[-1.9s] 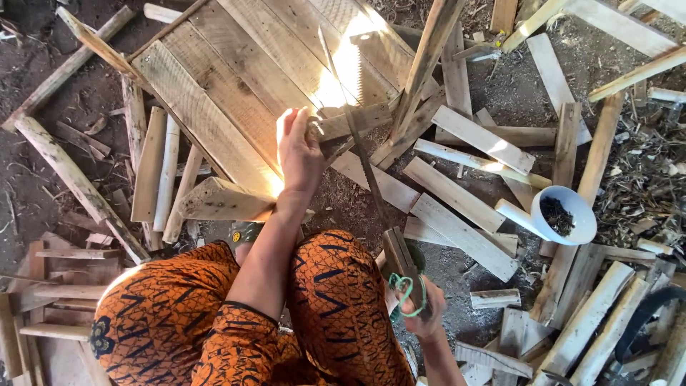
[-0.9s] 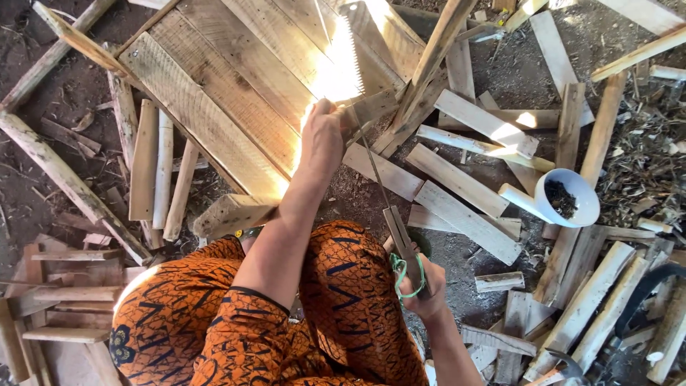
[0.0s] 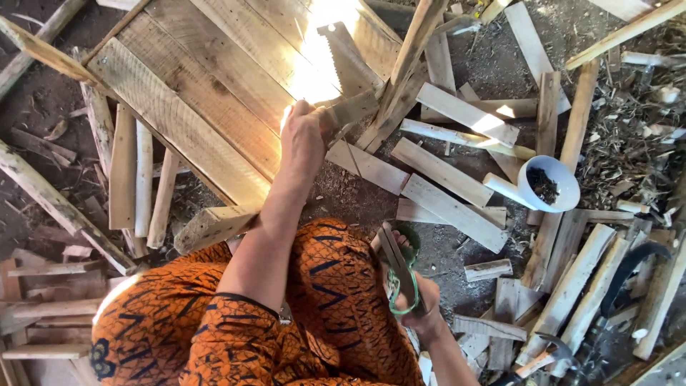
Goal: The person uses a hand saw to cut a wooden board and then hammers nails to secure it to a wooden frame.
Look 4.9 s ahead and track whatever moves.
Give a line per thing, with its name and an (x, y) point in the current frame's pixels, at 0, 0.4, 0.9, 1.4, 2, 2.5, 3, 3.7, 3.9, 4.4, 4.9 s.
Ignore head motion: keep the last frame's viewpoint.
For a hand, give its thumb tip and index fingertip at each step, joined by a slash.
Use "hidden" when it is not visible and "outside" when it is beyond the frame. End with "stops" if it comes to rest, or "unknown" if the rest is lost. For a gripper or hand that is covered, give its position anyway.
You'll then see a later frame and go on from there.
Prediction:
hand saw with green cord: (368, 195) (378, 186) (361, 163) (363, 169) (375, 197) (366, 192) (364, 171) (363, 198) (370, 185) (385, 213) (369, 179)
short wooden slat: (345, 112) (349, 107) (350, 107) (351, 112) (346, 109) (348, 119) (360, 123) (326, 106) (350, 109) (360, 108) (361, 112)
left hand: (319, 107)/(326, 121) (318, 111)/(316, 85) (331, 105)/(338, 109) (332, 109)/(338, 115) (323, 110)/(332, 116) (324, 116)/(320, 121) (321, 112)/(309, 82) (307, 102)/(316, 96) (315, 100)/(302, 84) (337, 123)/(340, 113) (336, 126)/(340, 109)
right hand: (391, 310)/(396, 292) (406, 295)/(414, 290) (387, 249)/(388, 252) (393, 264)/(389, 262) (401, 302)/(406, 297) (390, 290)/(393, 286) (384, 272)/(389, 270) (396, 281)/(393, 272) (401, 277)/(398, 271) (407, 325)/(409, 312) (384, 272)/(390, 267)

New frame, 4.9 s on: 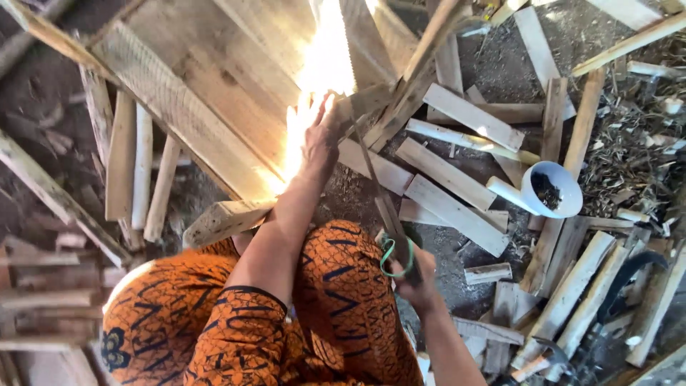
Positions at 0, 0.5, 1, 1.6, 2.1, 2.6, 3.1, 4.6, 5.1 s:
hand saw with green cord: (371, 172) (373, 179) (364, 164) (375, 180) (370, 181) (382, 182) (374, 181) (368, 165) (362, 161)
left hand: (337, 117)/(342, 99) (349, 122)/(339, 99) (332, 107)/(328, 95) (316, 97)/(319, 109) (315, 91)/(321, 100) (318, 92)/(327, 90) (343, 102)/(321, 81) (315, 90)/(311, 76) (328, 100)/(327, 93)
right hand: (386, 266)/(391, 261) (386, 276)/(394, 273) (376, 242)/(377, 232) (394, 280)/(399, 275) (394, 282)/(398, 276) (401, 275)/(403, 274) (401, 276)/(403, 273) (391, 258)/(395, 256) (383, 244)/(389, 255)

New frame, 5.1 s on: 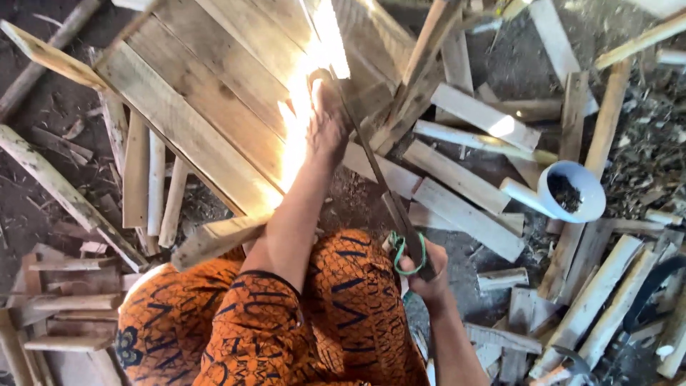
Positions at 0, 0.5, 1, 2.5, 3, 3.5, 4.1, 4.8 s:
hand saw with green cord: (374, 166) (378, 164) (389, 192) hidden hidden hidden hidden hidden
short wooden slat: (364, 104) (367, 93) (369, 88) (395, 139) (520, 378) (452, 326) (431, 371) (425, 357)
left hand: (340, 104)/(340, 96) (345, 122)/(343, 89) (346, 122)/(342, 90) (372, 164)/(380, 141) (478, 360)/(499, 362) (441, 335)/(452, 328) (421, 367)/(421, 366) (410, 366)/(438, 364)
right hand: (394, 251)/(401, 262) (396, 249)/(393, 244) (405, 285)/(408, 278) unknown

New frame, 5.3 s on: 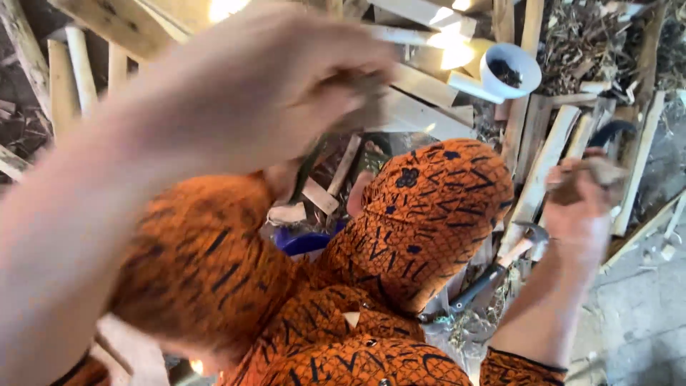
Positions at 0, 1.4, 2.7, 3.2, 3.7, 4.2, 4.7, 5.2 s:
pinkish plank with angled end: hidden (333, 68) (341, 63) (345, 68) (342, 62) (349, 47) (351, 51) (368, 54)
pale plank with angled end: (423, 116) (423, 116) (423, 116) (428, 147) (440, 125) (431, 126) (435, 111) (431, 107)
thin light wooden plank: hidden (415, 137) hidden (547, 151) stops
left hand: (352, 103)/(384, 91) (371, 108)/(391, 89) (368, 106)/(384, 77) (373, 105)/(385, 79) (369, 101)/(384, 74) (373, 100)/(396, 73) (374, 101)/(391, 71) (380, 95)/(393, 66)
right hand: (577, 179)/(594, 150) (470, 119)/(475, 102) unknown

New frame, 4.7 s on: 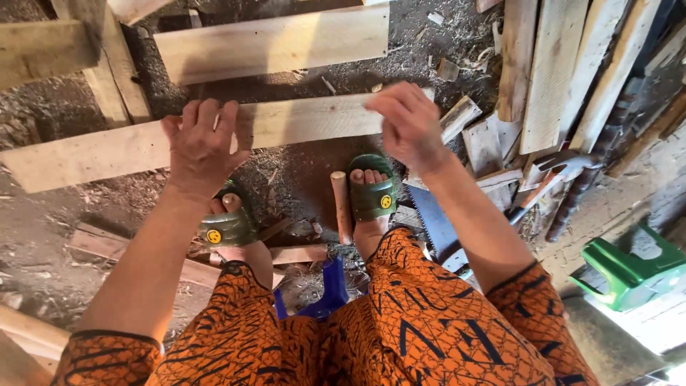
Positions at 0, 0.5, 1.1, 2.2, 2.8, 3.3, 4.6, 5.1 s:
pinkish plank with angled end: (123, 150) (147, 154) (134, 153) (150, 187) (150, 187) (151, 158) stops
pale plank with angled end: (338, 117) (332, 96) (353, 116) (355, 135) (367, 122) (358, 111) (358, 118) (357, 119)
pair of rough wooden strips: (113, 70) (113, 70) (113, 70) (88, 116) (33, 115) stops
left hand: (243, 146)/(230, 101) (241, 145)/(226, 95) (251, 163)/(239, 107) (148, 137)/(116, 119) (185, 103)/(136, 66) (248, 142)/(235, 110) (261, 158)/(251, 117) (262, 161)/(249, 118)
right hand: (383, 109)/(359, 106) (389, 127)/(372, 122) (342, 133)/(326, 100) (349, 151)/(322, 136) (348, 134)/(324, 114) (336, 126)/(321, 112) (335, 129)/(318, 122) (333, 131)/(317, 123)

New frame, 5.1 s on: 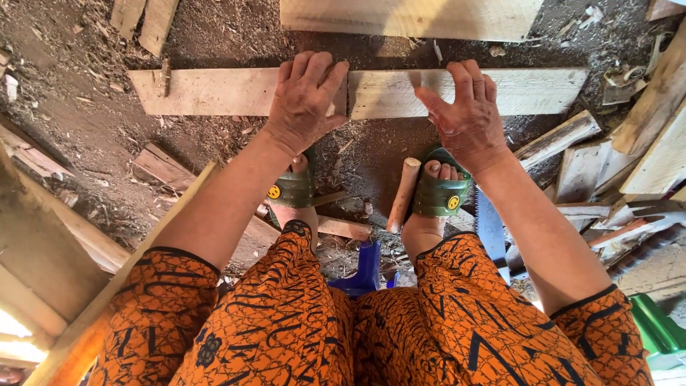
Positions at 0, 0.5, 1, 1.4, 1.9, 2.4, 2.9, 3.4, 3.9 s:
pinkish plank with angled end: (238, 91) (237, 91) (224, 74) (258, 70) (258, 70) (235, 91) (231, 95) stops
pale plank with angled end: (467, 92) (469, 90) (447, 79) (631, 77) (482, 101) (480, 95) (462, 97) stops
left hand: (341, 115)/(347, 61) (342, 119)/(347, 64) (329, 103)/(336, 43) (387, 128)/(376, 65) (385, 132)/(390, 124) (331, 109)/(331, 61) (331, 118)/(334, 69) (342, 119)/(343, 66) (339, 109)/(342, 66)
right hand: (433, 100)/(421, 86) (433, 98)/(423, 85) (424, 97)/(409, 68) (559, 110)/(640, 58) (480, 175)/(495, 141) (436, 101)/(422, 83) (421, 108)/(408, 82) (417, 109)/(399, 86) (426, 104)/(391, 87)

